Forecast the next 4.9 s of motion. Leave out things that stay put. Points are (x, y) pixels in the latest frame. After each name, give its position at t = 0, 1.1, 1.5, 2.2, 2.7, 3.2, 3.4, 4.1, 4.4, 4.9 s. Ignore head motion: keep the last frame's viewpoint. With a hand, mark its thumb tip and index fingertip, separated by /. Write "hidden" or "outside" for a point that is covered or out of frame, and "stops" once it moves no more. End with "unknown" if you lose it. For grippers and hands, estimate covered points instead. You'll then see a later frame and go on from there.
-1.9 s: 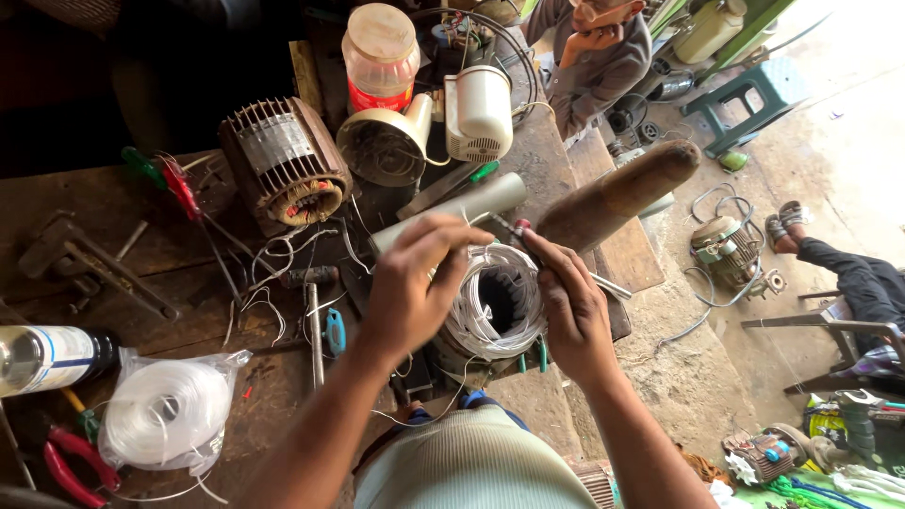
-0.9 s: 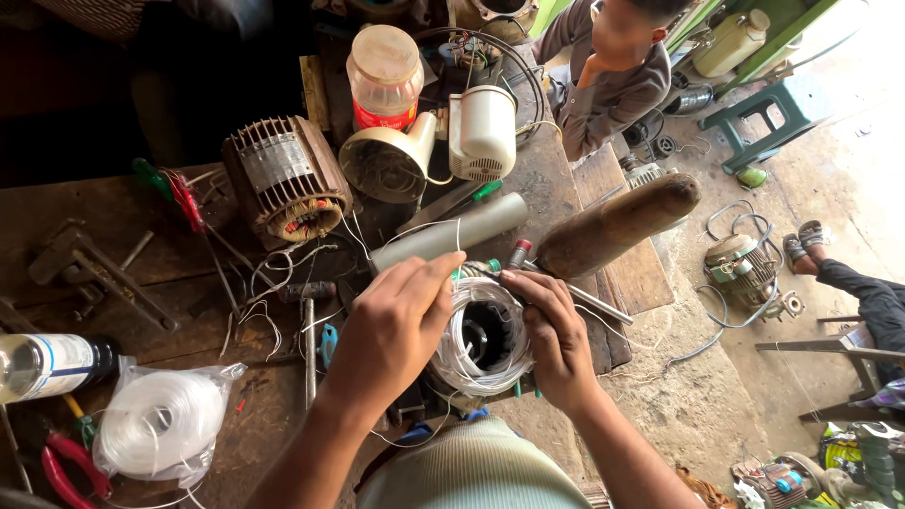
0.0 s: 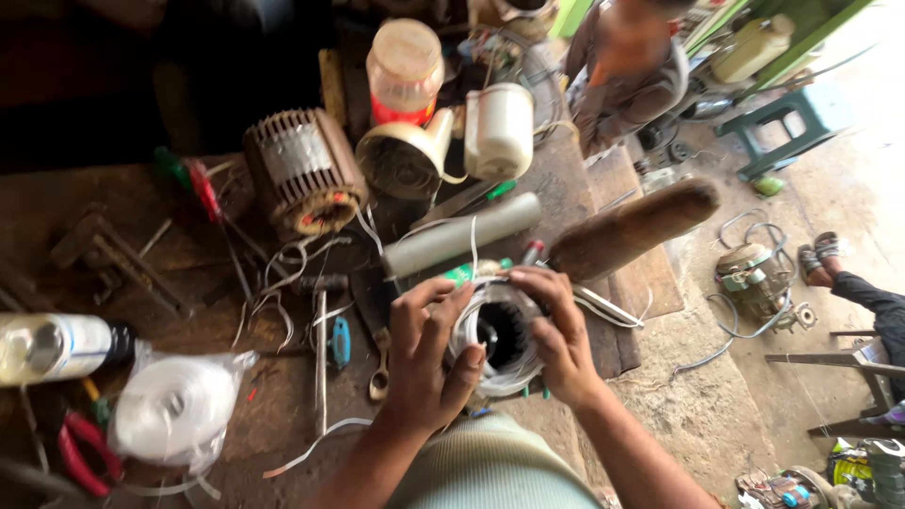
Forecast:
thin white lead wire: (325, 436) (325, 436) (325, 436) (325, 436) (389, 428) (458, 421) (438, 449) (458, 477) stops
green-handled pliers: (537, 384) (537, 384) (537, 384) (537, 384) (537, 384) (537, 384) (537, 384) (537, 384) (537, 384) (554, 390)
left hand: (485, 348)/(467, 286) (463, 338)/(476, 291) (485, 340)/(485, 286) (498, 392)/(489, 308) (491, 407)/(483, 353) (460, 439)/(458, 422) (414, 480)/(419, 463) outside outside (457, 456)/(454, 441)
right hand: (533, 324)/(513, 279) (525, 328)/(493, 296) (538, 323)/(505, 289) (576, 334)/(575, 274) (543, 365)/(541, 319) (560, 404)/(549, 390) (535, 412)/(529, 401) (540, 344)/(544, 334) (534, 377)/(529, 335) (539, 390)/(528, 367)

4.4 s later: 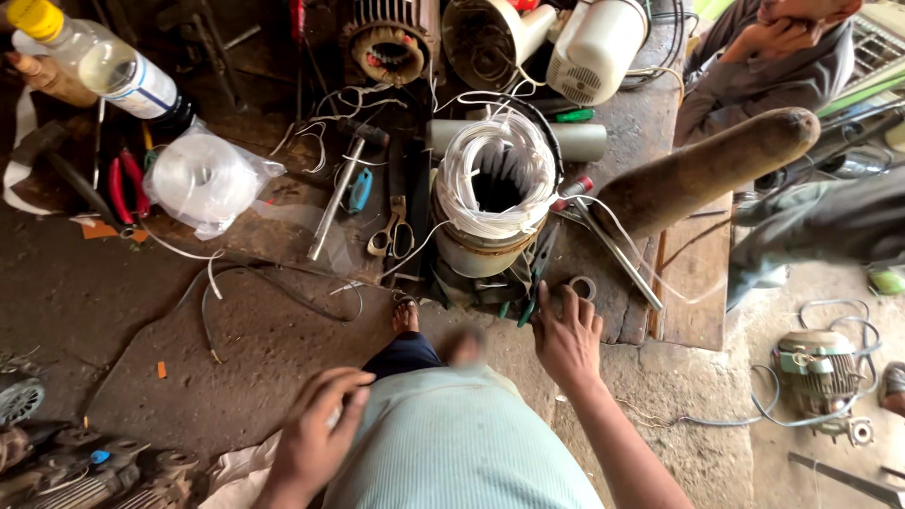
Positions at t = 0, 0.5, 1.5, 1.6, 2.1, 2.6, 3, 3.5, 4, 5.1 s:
small knife with dark handle: hidden hidden (569, 386) (559, 336) (623, 352) (556, 391) (482, 423) (496, 363) (500, 366) (512, 386)
thin white lead wire: (389, 271) (389, 271) (270, 291) (321, 265) (546, 338) (422, 310) (452, 324) (484, 343) (503, 373) (496, 392)
green-handled pliers: (529, 280) (533, 301) (518, 297) stops
left hand: (362, 393)/(362, 375) (419, 333)/(423, 323) (287, 288)/(314, 275) (347, 268)/(371, 258) (520, 339)/(542, 329) (417, 303)/(438, 301) (440, 318)/(456, 317) (451, 323)/(465, 320) (462, 348)/(457, 330) (454, 349)/(443, 327)
right hand: (527, 314)/(539, 273) (525, 325)/(524, 296) (589, 399)/(571, 359) (571, 390)/(556, 358) (627, 379)/(627, 344) (544, 401)/(565, 370) (467, 418)/(482, 383) (492, 386)/(496, 342) (479, 398)/(501, 361) (481, 404)/(533, 360)

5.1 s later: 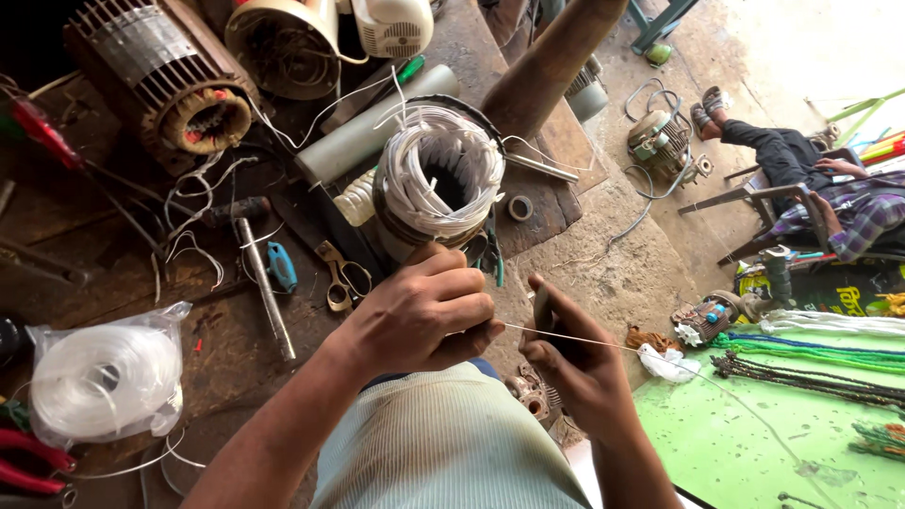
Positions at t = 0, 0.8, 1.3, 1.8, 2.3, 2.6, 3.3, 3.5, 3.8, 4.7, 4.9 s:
small knife with dark handle: (542, 318) (531, 314) (526, 315) (590, 357) (540, 337) (524, 346) (524, 357) (550, 400) (596, 389) (517, 339) (514, 342)
thin white lead wire: (544, 332) (543, 335) (552, 337) (550, 331) (542, 332) (547, 343) (541, 357) stops
right hand: (534, 350)/(538, 287) (507, 340)/(520, 280) (533, 336)/(520, 284) (579, 365)/(560, 329) (516, 354)/(501, 306) (520, 360)/(505, 315) (521, 357)/(512, 329) (553, 395)/(555, 365) (581, 397)/(576, 350) (503, 347)/(508, 303) (497, 350)/(501, 309)

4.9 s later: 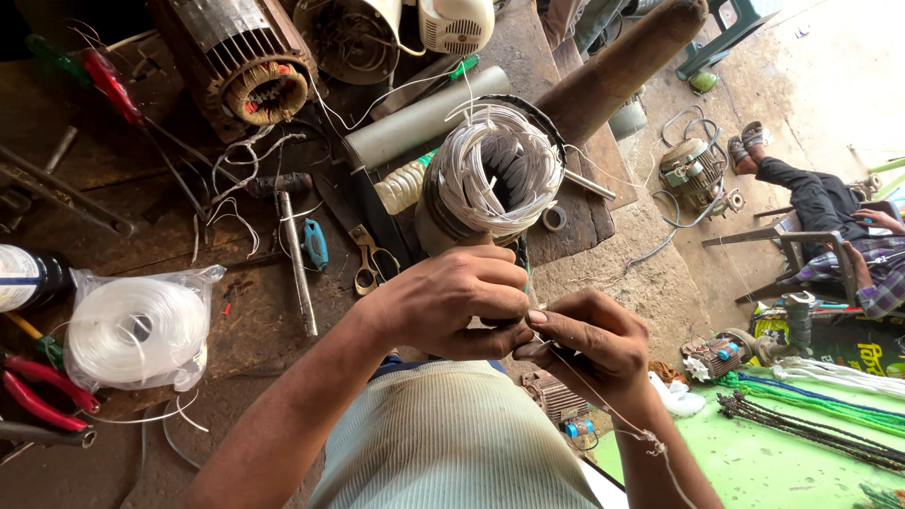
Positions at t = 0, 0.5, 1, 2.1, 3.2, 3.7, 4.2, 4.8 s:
small knife with dark handle: (540, 349) (534, 354) (588, 395) (562, 365) (644, 386) (632, 377) (661, 407) (546, 320)
thin white lead wire: (563, 362) (567, 370) (558, 357) (557, 339) (581, 351) (572, 352) (594, 351) (552, 340)
left hand: (518, 338)/(501, 318) (514, 346)/(508, 319) (531, 344)/(497, 319) (530, 324)/(502, 315) (536, 348)/(528, 333) (532, 350)/(526, 334) (525, 341)/(525, 326) (525, 335)/(526, 314)
right hand: (520, 355)/(532, 314) (523, 371)/(516, 325) (567, 394)/(567, 358) (562, 378)/(556, 341) (592, 367)/(620, 343) (604, 355)/(609, 354) (625, 399)/(633, 367) (528, 347)/(544, 291)

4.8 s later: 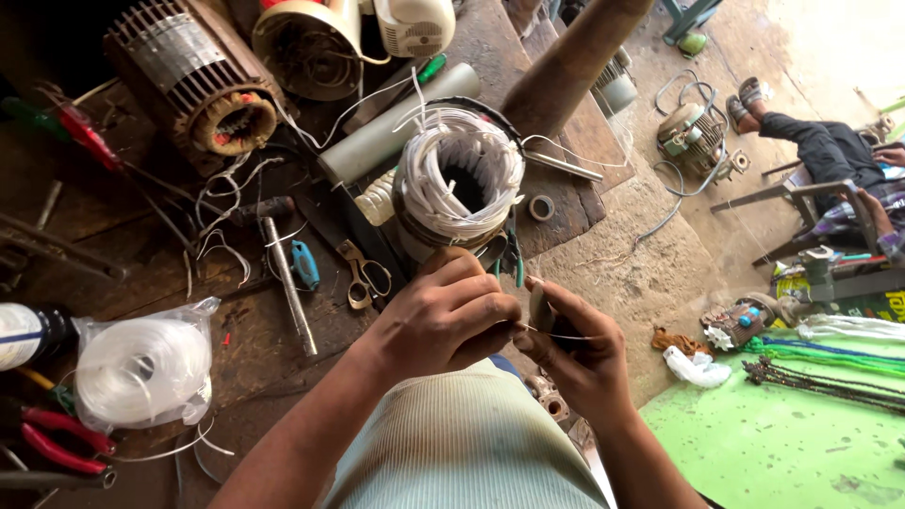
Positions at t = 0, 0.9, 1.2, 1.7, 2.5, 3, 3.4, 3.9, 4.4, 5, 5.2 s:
small knife with dark handle: (539, 314) (540, 346) (527, 345) (666, 419) (582, 354) (573, 347) (548, 294) (599, 334) (590, 336) (646, 321) (641, 323)
thin white lead wire: (544, 334) (560, 341) (559, 333) (577, 345) (551, 336) (547, 321) (564, 319) (557, 311) (563, 324) (587, 328) (583, 331)
left hand: (515, 332)/(512, 312) (508, 328)/(504, 316) (507, 324)/(506, 313) (509, 327)/(506, 314) (511, 330)/(510, 315) (513, 327)/(510, 312) (504, 318)/(510, 307) (510, 299)/(510, 297) (513, 317)/(507, 307) (544, 315)/(545, 314) (539, 327)/(537, 327)
right hand: (524, 343)/(534, 285) (541, 353)/(529, 300) (530, 347)/(519, 310) (638, 409)/(653, 373) (534, 355)/(535, 317) (575, 366)/(565, 323) (538, 315)/(538, 263) (595, 317)/(579, 272) (595, 345)/(592, 298) (626, 331)/(618, 333) (618, 331)/(609, 335)

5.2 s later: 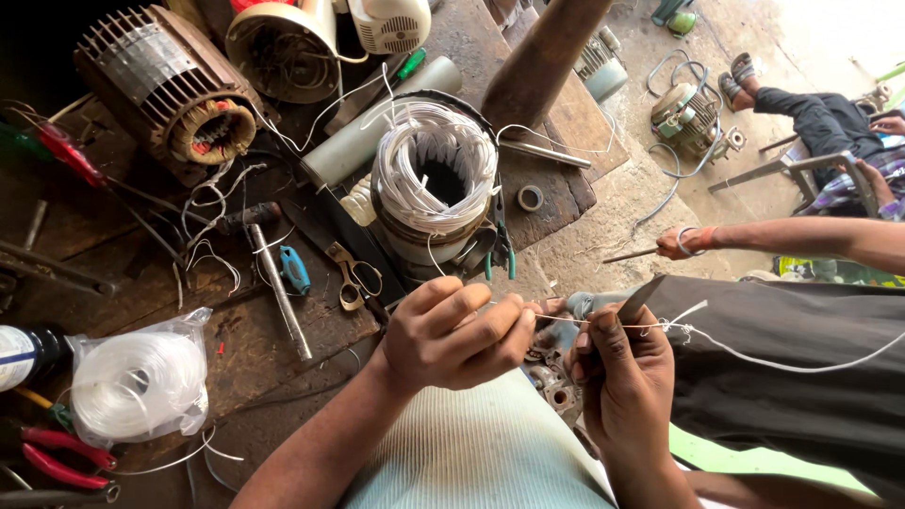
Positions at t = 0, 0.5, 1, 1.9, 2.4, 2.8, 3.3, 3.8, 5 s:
small knife with dark handle: (632, 308) (630, 314) (634, 314) (691, 366) (538, 339) (553, 360) (551, 362) (704, 380) (608, 348)
thin white lead wire: (573, 320) (550, 323) (552, 317) (506, 312) (561, 332) (553, 341) (552, 326) (566, 321) (561, 326)
left hand: (526, 319)/(525, 318) (530, 343)/(526, 338) (514, 318)/(508, 303) (498, 317)/(492, 312) (492, 318)/(493, 303) (498, 329)/(503, 315) (500, 325)/(499, 308) (497, 320)/(490, 308) (501, 315)/(497, 302)
right hand: (609, 318)/(601, 322) (606, 326)/(598, 328) (611, 324)/(602, 321) (673, 359)/(639, 286) (523, 346)/(504, 304) (546, 371)/(546, 333) (555, 377)/(542, 310) (642, 377)/(639, 340) (606, 352)/(590, 307)

